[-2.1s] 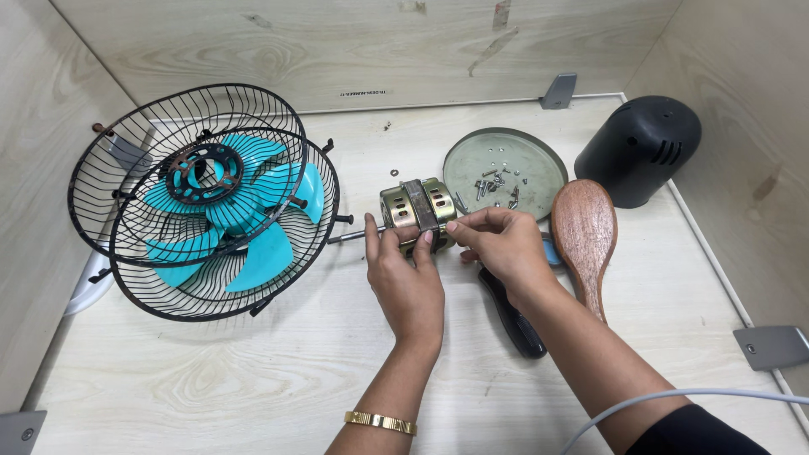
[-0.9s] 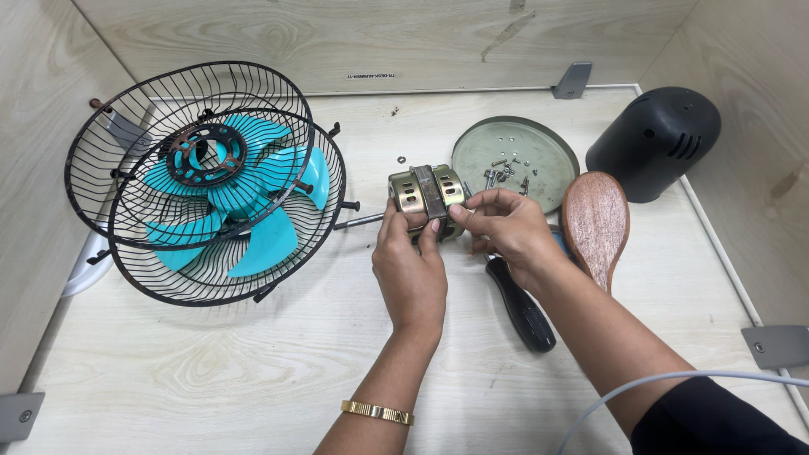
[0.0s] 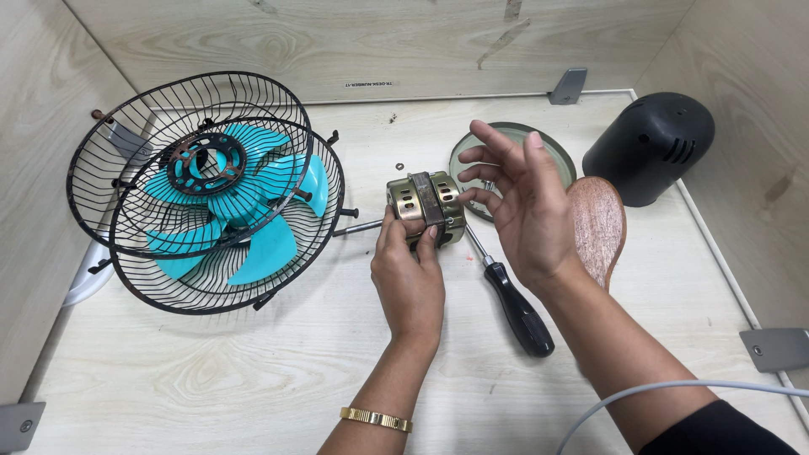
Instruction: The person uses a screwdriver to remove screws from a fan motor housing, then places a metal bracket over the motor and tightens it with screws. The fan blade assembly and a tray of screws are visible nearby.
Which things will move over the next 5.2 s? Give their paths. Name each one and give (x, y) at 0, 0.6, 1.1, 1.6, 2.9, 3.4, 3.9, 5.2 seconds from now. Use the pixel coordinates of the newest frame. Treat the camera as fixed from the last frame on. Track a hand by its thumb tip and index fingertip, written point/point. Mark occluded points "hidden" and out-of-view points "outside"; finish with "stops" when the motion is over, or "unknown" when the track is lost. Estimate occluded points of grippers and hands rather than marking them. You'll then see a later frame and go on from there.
left hand: (431, 233)/(427, 235) (432, 233)/(426, 235) (431, 231)/(428, 236) (433, 233)/(426, 232) (431, 232)/(401, 207) (432, 233)/(410, 214) (434, 230)/(408, 211) (434, 233)/(421, 219)
right hand: (526, 144)/(471, 131) (505, 195)/(476, 153) (447, 232)/(452, 211) (455, 228)/(460, 219) (452, 218)/(456, 226) (460, 203)/(465, 218) (458, 224)/(457, 213) (459, 227)/(456, 213)

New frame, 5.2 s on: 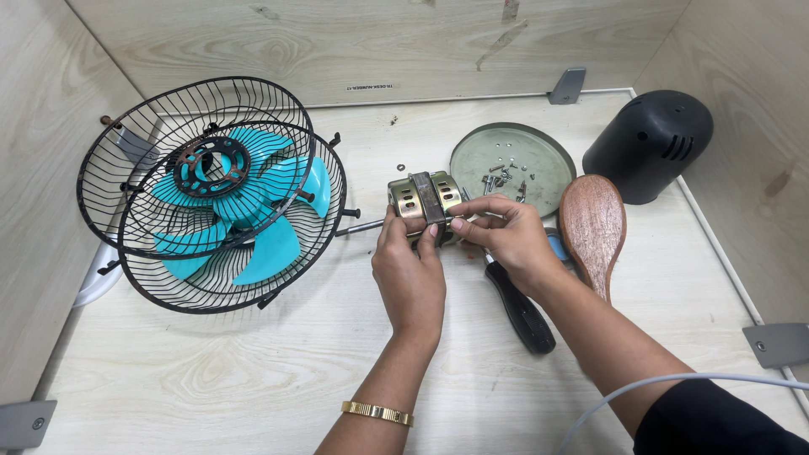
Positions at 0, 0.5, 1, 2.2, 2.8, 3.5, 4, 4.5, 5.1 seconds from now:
left hand: (430, 231)/(417, 219) (432, 230)/(429, 232) (432, 230)/(429, 233) (428, 227)/(422, 224) (445, 237)/(418, 224) (442, 233)/(418, 226) (442, 234)/(415, 227) (440, 239)/(413, 224) (439, 238)/(409, 219)
right hand: (455, 226)/(452, 212) (451, 225)/(453, 215) (455, 221)/(456, 216) (448, 232)/(442, 181) (445, 216)/(444, 186) (446, 220)/(446, 189) (447, 228)/(448, 191) (442, 238)/(445, 193) (440, 239)/(444, 193)

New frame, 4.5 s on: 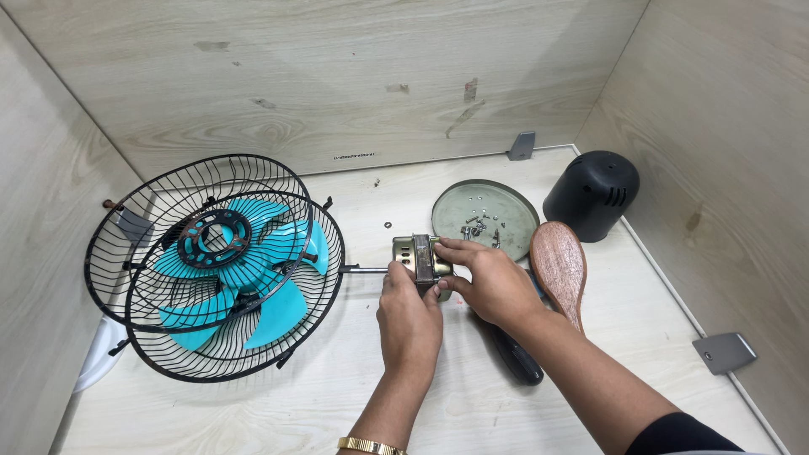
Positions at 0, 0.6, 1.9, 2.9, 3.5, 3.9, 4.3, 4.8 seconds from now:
brass-colored fan motor: (421, 262) (419, 264) (419, 262) (418, 263) (418, 265) (416, 270) (417, 279) (420, 281)
left hand: (435, 291)/(409, 279) (434, 289)/(405, 275) (435, 291)/(405, 278) (434, 291)/(410, 281) (421, 289)/(406, 290) (407, 290)/(404, 284) (403, 288)/(413, 253) (413, 286)/(430, 244)

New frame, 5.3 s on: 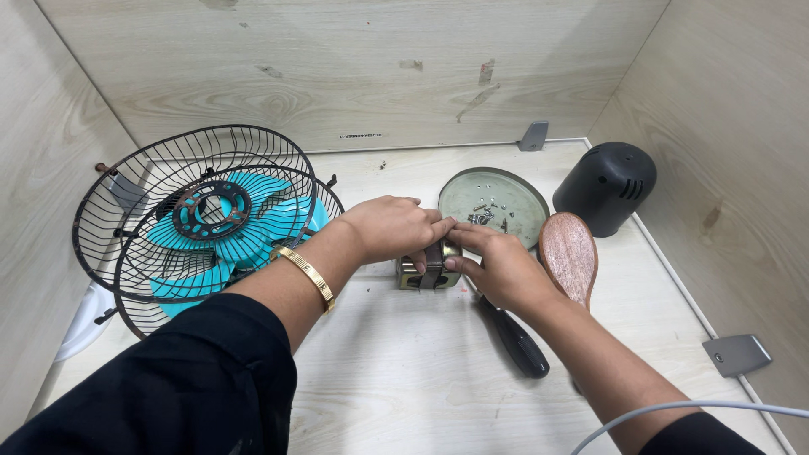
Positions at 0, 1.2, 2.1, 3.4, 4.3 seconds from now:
left hand: (420, 272)/(447, 219) (421, 265)/(437, 230) (419, 265)/(443, 228) (420, 271)/(447, 216) (422, 269)/(424, 237)

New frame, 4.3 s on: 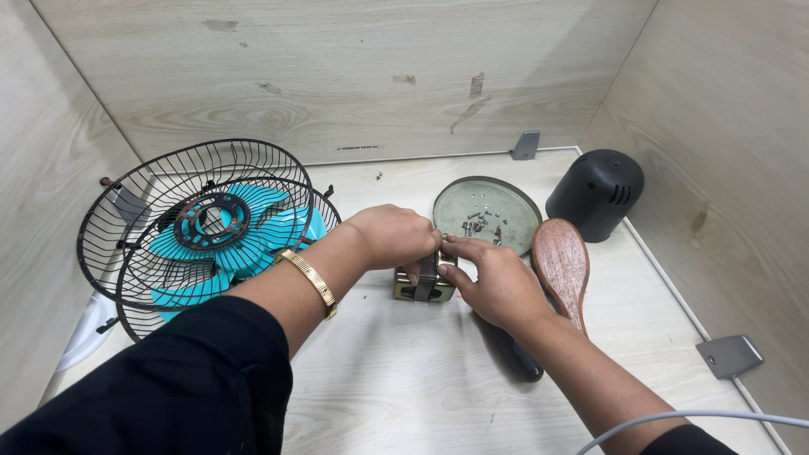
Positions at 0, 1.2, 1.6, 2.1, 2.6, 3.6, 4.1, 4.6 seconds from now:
brass-colored fan motor: (425, 273) (426, 273) (424, 274) (424, 273) (425, 273) (419, 256) (411, 248) (410, 250)
black-handled screwdriver: (502, 339) (502, 339) (502, 339) (502, 339) (502, 339) (487, 292) (474, 290) (462, 305)
left hand: (417, 280)/(419, 249) (415, 275)/(420, 247) (414, 274)/(418, 248) (414, 273)/(419, 247) (421, 282)/(414, 253) (423, 292)/(434, 219) (422, 273)/(413, 214) (423, 271)/(421, 215)
right hand: (439, 275)/(441, 246) (441, 284)/(443, 248) (442, 283)/(442, 253) (441, 282)/(443, 253) (440, 270)/(444, 242) (490, 312)/(504, 302) (461, 303)/(472, 304) (451, 310)/(455, 335)

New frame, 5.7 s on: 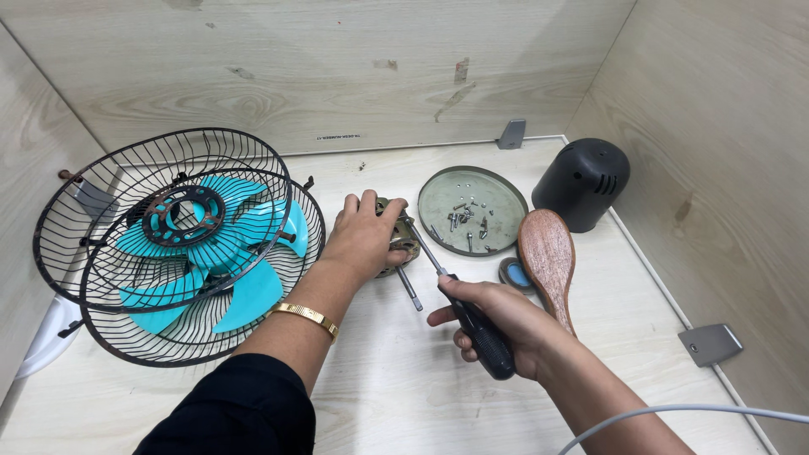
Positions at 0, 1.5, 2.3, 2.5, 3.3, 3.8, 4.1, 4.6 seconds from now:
black-handled screwdriver: (458, 293) (452, 283) (443, 284) (447, 290) (439, 306) (446, 299) (449, 294) (438, 289)
right hand: (445, 283)/(447, 303) (443, 282)/(444, 296) (435, 282)/(438, 296) (439, 294)/(440, 304) (437, 313)/(432, 326) (435, 315)/(459, 315) (447, 315)/(468, 311) (433, 289)/(444, 308)

